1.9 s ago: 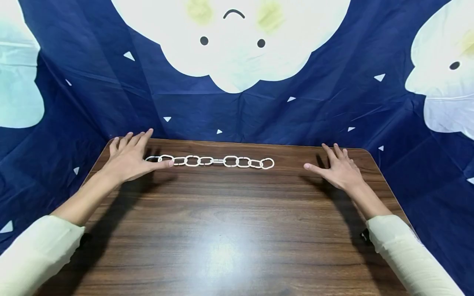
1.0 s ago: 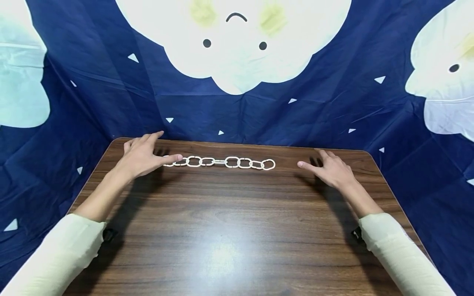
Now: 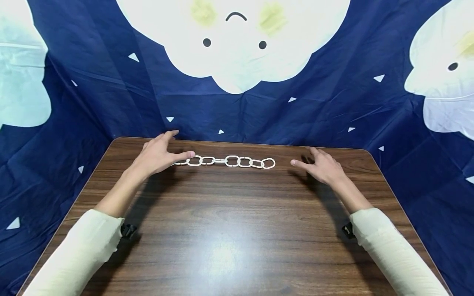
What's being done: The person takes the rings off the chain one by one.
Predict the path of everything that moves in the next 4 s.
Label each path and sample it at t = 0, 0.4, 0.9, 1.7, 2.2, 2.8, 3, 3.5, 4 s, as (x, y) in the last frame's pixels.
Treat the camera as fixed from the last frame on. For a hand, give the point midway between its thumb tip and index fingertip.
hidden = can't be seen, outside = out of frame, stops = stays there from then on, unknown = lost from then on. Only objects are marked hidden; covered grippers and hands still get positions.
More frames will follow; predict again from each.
left hand: (179, 140) (181, 142) (188, 145) (203, 149) (209, 151) (213, 154) (216, 154) (223, 155) (228, 157)
right hand: (294, 153) (295, 156) (293, 159) (289, 159) (289, 159) (286, 159) (285, 159) (282, 159) (280, 161)

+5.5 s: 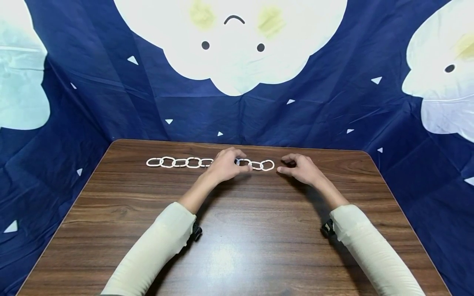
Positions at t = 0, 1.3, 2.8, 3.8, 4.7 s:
white plastic ring: (267, 165) (267, 165) (266, 165) (265, 160) (258, 154)
left hand: (243, 163) (251, 163) (258, 164) (257, 160) (250, 154)
right hand: (274, 163) (270, 163) (266, 165) (263, 155) (253, 148)

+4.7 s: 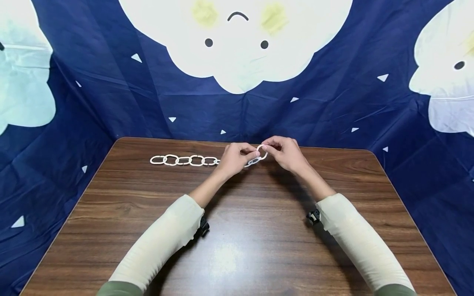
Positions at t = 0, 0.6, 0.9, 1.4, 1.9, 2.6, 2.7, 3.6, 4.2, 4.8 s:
white plastic ring: (261, 152) (260, 147) (260, 147) (261, 148) (261, 152) (257, 154) (257, 154) (257, 157) (269, 157) (282, 163)
left hand: (253, 153) (246, 160) (244, 160) (244, 159) (243, 156) (243, 157) (243, 157) (239, 155) stops
right hand: (256, 146) (256, 142) (256, 141) (257, 142) (255, 144) (251, 148) (251, 148) (250, 149) (263, 149) (278, 156)

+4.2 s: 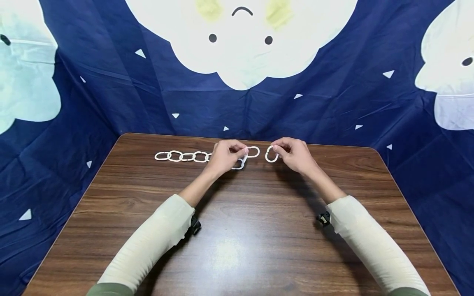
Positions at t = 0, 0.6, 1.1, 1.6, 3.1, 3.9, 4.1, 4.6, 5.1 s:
white plastic ring: (272, 154) (284, 160) (294, 161) (299, 159) (301, 153) stops
right hand: (266, 146) (281, 153) (292, 155) (298, 156) (300, 152) (294, 156) (290, 156) (278, 155) (266, 154)

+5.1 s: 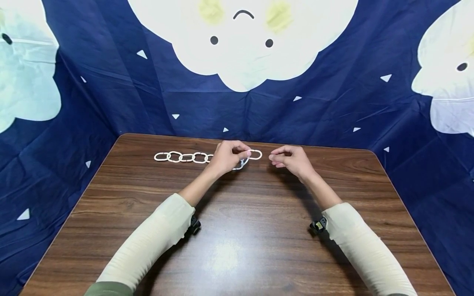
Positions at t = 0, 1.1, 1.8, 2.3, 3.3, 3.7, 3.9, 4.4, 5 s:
left hand: (244, 151) (245, 153) (238, 153) (239, 159) (243, 162) (243, 162) (243, 161) (242, 157) (241, 156)
right hand: (265, 156) (252, 154) (254, 154) (255, 153) (254, 152) (255, 152) (256, 152) (257, 153) (256, 156)

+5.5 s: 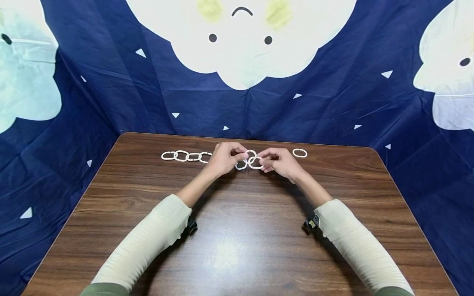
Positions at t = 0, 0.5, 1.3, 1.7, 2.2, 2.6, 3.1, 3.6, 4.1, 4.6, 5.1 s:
white plastic ring: (256, 163) (254, 165) (256, 169) (258, 169) (269, 166) (276, 164) (281, 162) stops
right hand: (253, 160) (251, 162) (248, 167) (252, 166) (267, 164) (274, 163) (279, 162) (281, 162) (283, 164) (283, 162) (278, 160)

